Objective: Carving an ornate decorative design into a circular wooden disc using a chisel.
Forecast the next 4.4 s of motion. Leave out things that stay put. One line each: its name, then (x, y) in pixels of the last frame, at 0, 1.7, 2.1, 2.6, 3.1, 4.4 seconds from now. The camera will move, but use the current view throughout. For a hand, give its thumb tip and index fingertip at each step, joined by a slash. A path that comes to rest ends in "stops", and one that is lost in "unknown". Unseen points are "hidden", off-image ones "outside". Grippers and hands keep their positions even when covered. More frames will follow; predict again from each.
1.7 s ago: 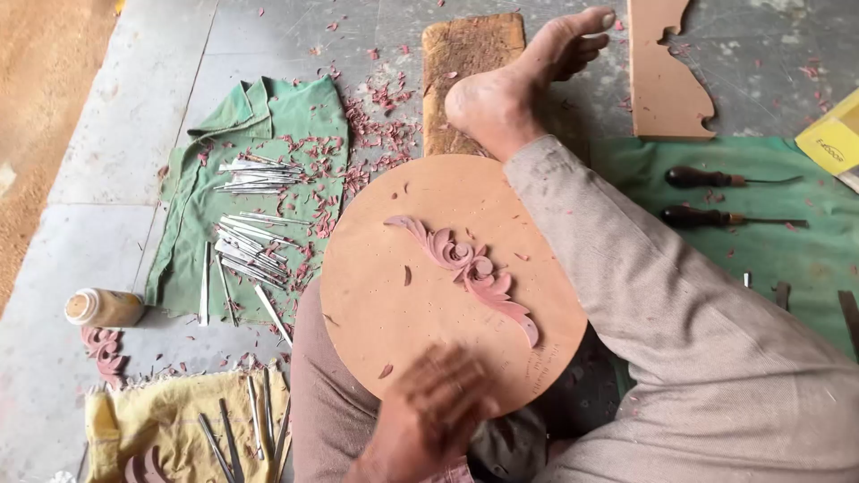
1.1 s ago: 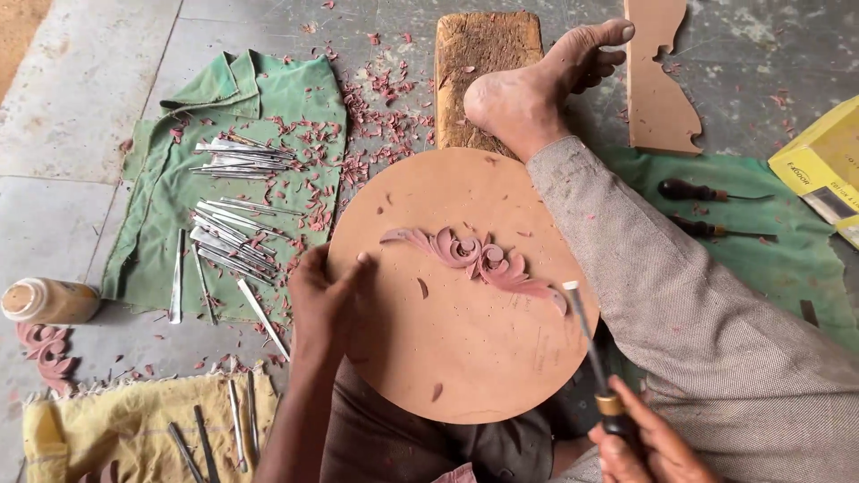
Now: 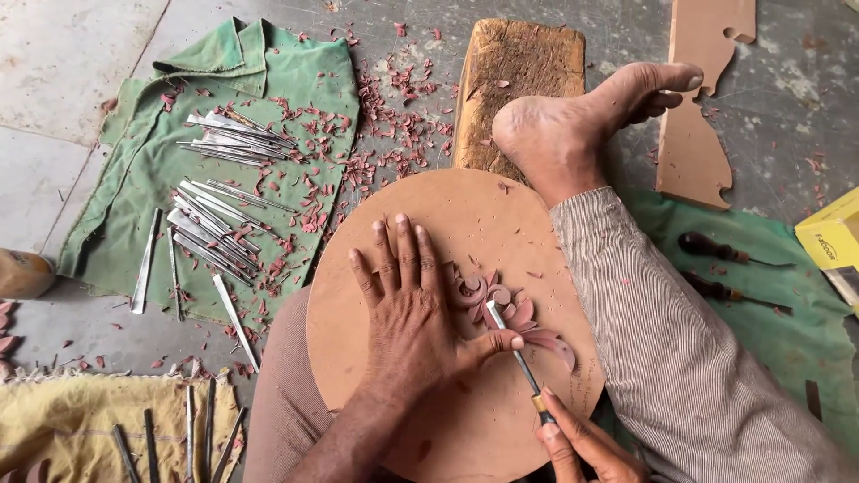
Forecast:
chisel with black handle and brass collar: (536, 392) (536, 389) (536, 384) (575, 372) (565, 399) (556, 379)
left hand: (522, 349)/(411, 228) (515, 331)/(409, 225) (515, 323)/(406, 225) (449, 246)/(397, 206) (519, 355)/(388, 248) (505, 333)/(387, 248)
right hand: (556, 428)/(553, 397) (552, 424)/(545, 393) (551, 414)/(546, 387) (588, 424)/(589, 382) (588, 444)/(582, 405) (576, 406)/(572, 368)

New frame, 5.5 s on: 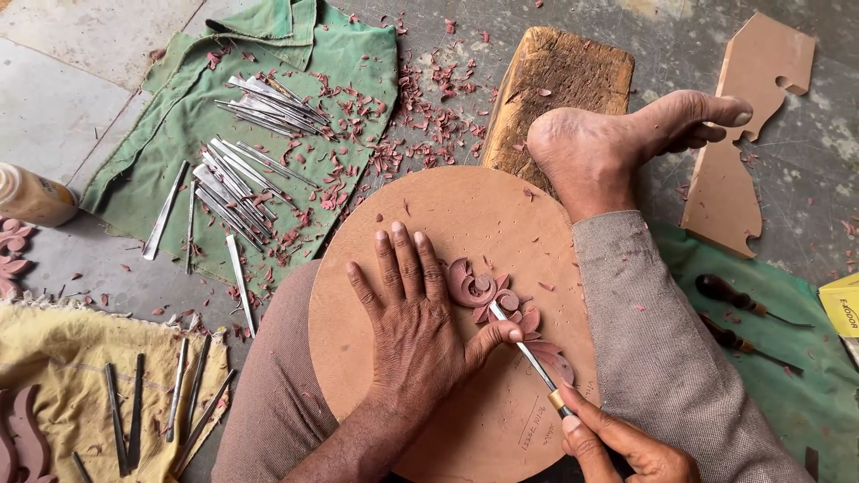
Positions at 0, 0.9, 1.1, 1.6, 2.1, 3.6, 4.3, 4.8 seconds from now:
round wooden disc with pink carved ornament: (456, 326) (463, 325) (461, 322) (457, 323) (451, 324) (516, 322) stops
chisel with black handle and brass collar: (553, 389) (554, 414) (554, 411) (561, 396) (584, 355) (718, 436) (627, 444) (608, 448)
left hand: (517, 335)/(412, 237) (532, 367)/(408, 243) (529, 357)/(410, 243) (515, 346)/(407, 245) (506, 348)/(405, 245) (433, 344)/(344, 257) (480, 468)/(461, 426) (460, 237)/(451, 184)
right hand: (569, 422)/(567, 395) (570, 458)/(569, 422) (571, 456)/(570, 418) (579, 435)/(576, 399) (630, 396)/(601, 361) (774, 409)/(756, 383) outside/(632, 466) outside/(620, 464)

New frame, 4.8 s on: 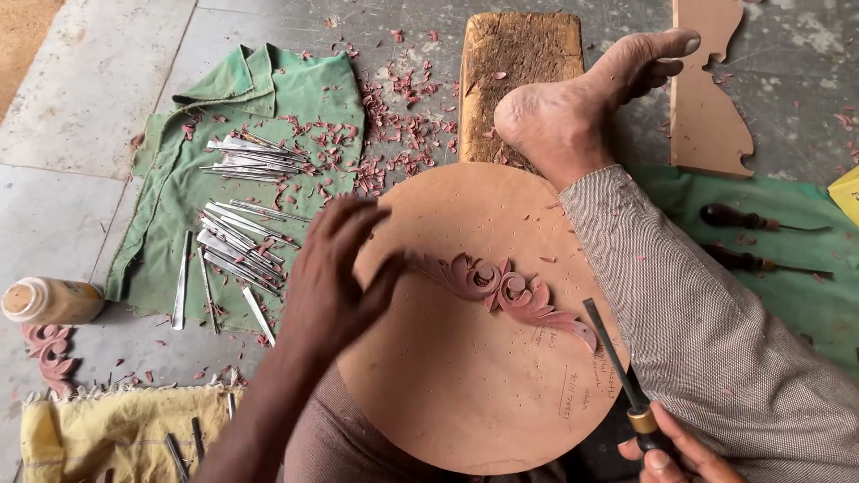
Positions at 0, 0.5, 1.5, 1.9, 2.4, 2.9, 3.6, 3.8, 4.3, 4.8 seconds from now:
round wooden disc with pink carved ornament: (481, 318) (485, 323) (495, 331) (483, 323) (478, 322) (476, 314) stops
chisel with black handle and brass collar: (636, 404) (571, 450) (591, 429) (594, 417) (573, 418) (583, 413) (581, 411) (586, 412) (560, 384) (579, 412)
left hand: (406, 255)/(382, 210) (385, 217)/(384, 235) (384, 256)/(392, 260) (440, 331)/(341, 281) (519, 379)/(388, 265) (517, 363)/(391, 260) (522, 371)/(393, 257) (520, 372)/(394, 258) (515, 352)/(391, 256) (521, 366)/(392, 255)
right hand: (655, 461)/(652, 417) outside/(638, 57) outside/(608, 436) (615, 467)/(619, 432) (597, 458)/(594, 424) (611, 460)/(603, 420) (607, 459)/(601, 415) (612, 463)/(605, 420) (580, 431)/(578, 394) (603, 457)/(598, 415)

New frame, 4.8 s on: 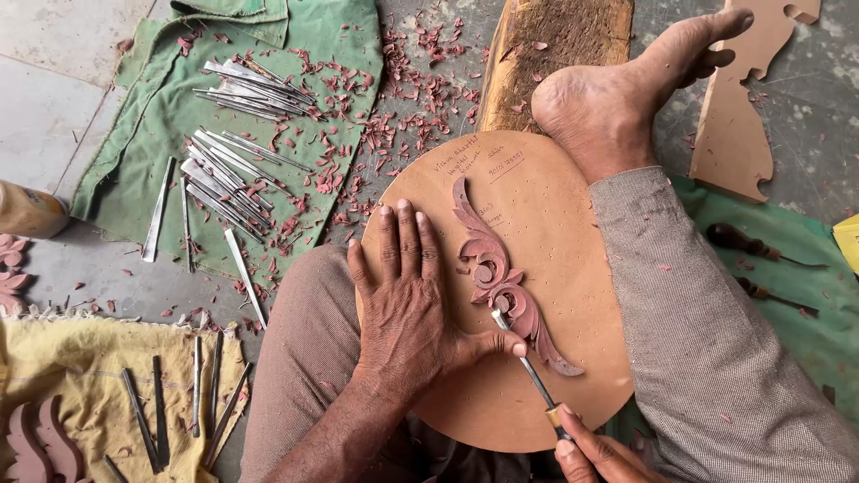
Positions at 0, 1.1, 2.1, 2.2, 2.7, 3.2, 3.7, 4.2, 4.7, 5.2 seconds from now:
round wooden disc with pink carved ornament: (494, 291) (496, 297) (494, 301) (496, 294) (489, 288) (471, 299) stops
chisel with black handle and brass collar: (552, 405) (540, 399) (575, 379) (569, 397) (559, 405) (564, 407) (542, 405) (543, 403) (538, 398) (553, 383)
left hand: (525, 356)/(413, 215) (524, 355)/(413, 218) (515, 322)/(421, 214) (501, 280)/(432, 204) (398, 258)/(346, 229) (480, 313)/(412, 224) (510, 373)/(407, 223) (512, 362)/(409, 221) (511, 354)/(412, 220) (501, 322)/(411, 219)
right hand: (566, 451)/(569, 412) (552, 442)/(552, 410) (588, 431)/(598, 391) (572, 463)/(578, 416) (568, 448)/(576, 417) (575, 451)/(582, 418) (558, 445)/(559, 413) (558, 441)/(558, 406) (547, 436)/(550, 400) (562, 427)/(566, 396)

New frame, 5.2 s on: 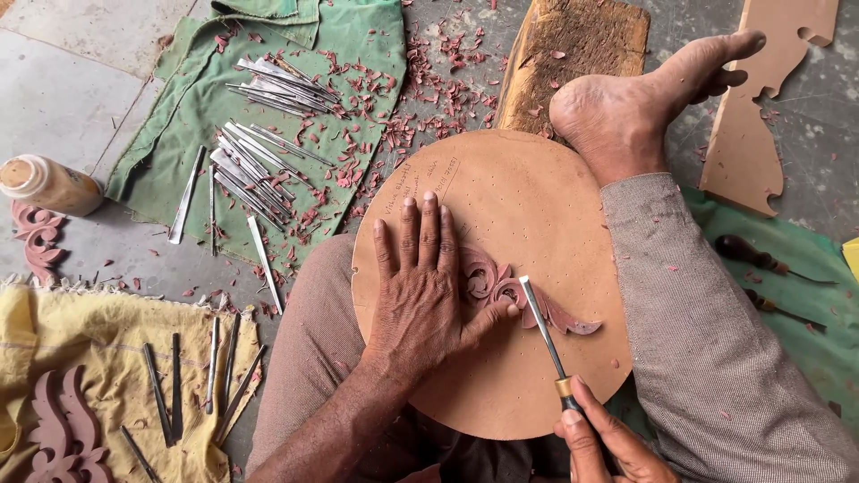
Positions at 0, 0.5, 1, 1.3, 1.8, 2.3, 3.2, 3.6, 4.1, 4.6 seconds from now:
chisel with black handle and brass collar: (562, 377) (547, 395) (542, 395) (534, 390) (552, 387) (535, 393) (561, 365) (572, 410) (560, 393) (541, 397)
left hand: (516, 308)/(436, 207) (527, 347)/(439, 210) (525, 341)/(440, 211) (521, 335)/(441, 213) (481, 269)/(436, 205) (524, 346)/(439, 210) (520, 326)/(440, 204) (476, 170)/(422, 84) (406, 221)/(348, 181) (515, 342)/(413, 204)
right hand: (570, 419)/(575, 390) (558, 435)/(560, 402) (549, 427)/(552, 404) (547, 430)/(549, 402) (559, 432)/(566, 396) (543, 433)/(547, 402) (560, 414)/(571, 375) (573, 466)/(582, 423) (566, 440)/(574, 410) (554, 441)/(554, 408)

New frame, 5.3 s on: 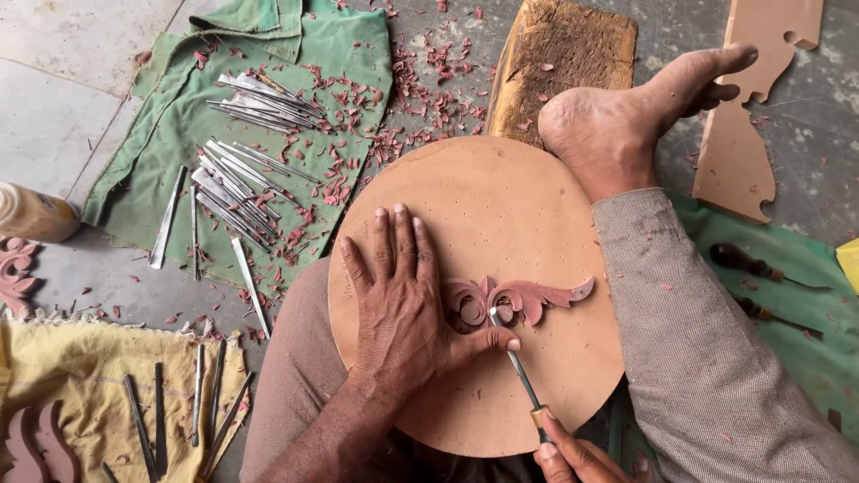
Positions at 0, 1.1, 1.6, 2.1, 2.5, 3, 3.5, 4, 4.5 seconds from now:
round wooden disc with pink carved ornament: (476, 297) (476, 294) (476, 300) (473, 299) (472, 300) (477, 321) stops
chisel with black handle and brass collar: (537, 405) (558, 394) (535, 406) (531, 403) (530, 396) (573, 427) (552, 429) (549, 428) (564, 404)
left hand: (516, 351)/(410, 223) (505, 312)/(410, 221) (514, 351)/(411, 226) (513, 346)/(407, 225) (510, 336)/(407, 226) (533, 384)/(397, 265) (525, 390)/(426, 233) (524, 384)/(425, 235) (525, 375)/(422, 234)
right hand: (547, 454)/(551, 420) (568, 442)/(565, 409) (545, 453)/(542, 419) (545, 446)/(541, 415) (547, 442)/(544, 410) (589, 473)/(589, 442) (567, 472)/(564, 442) (564, 471)/(558, 439) (570, 461)/(570, 421)

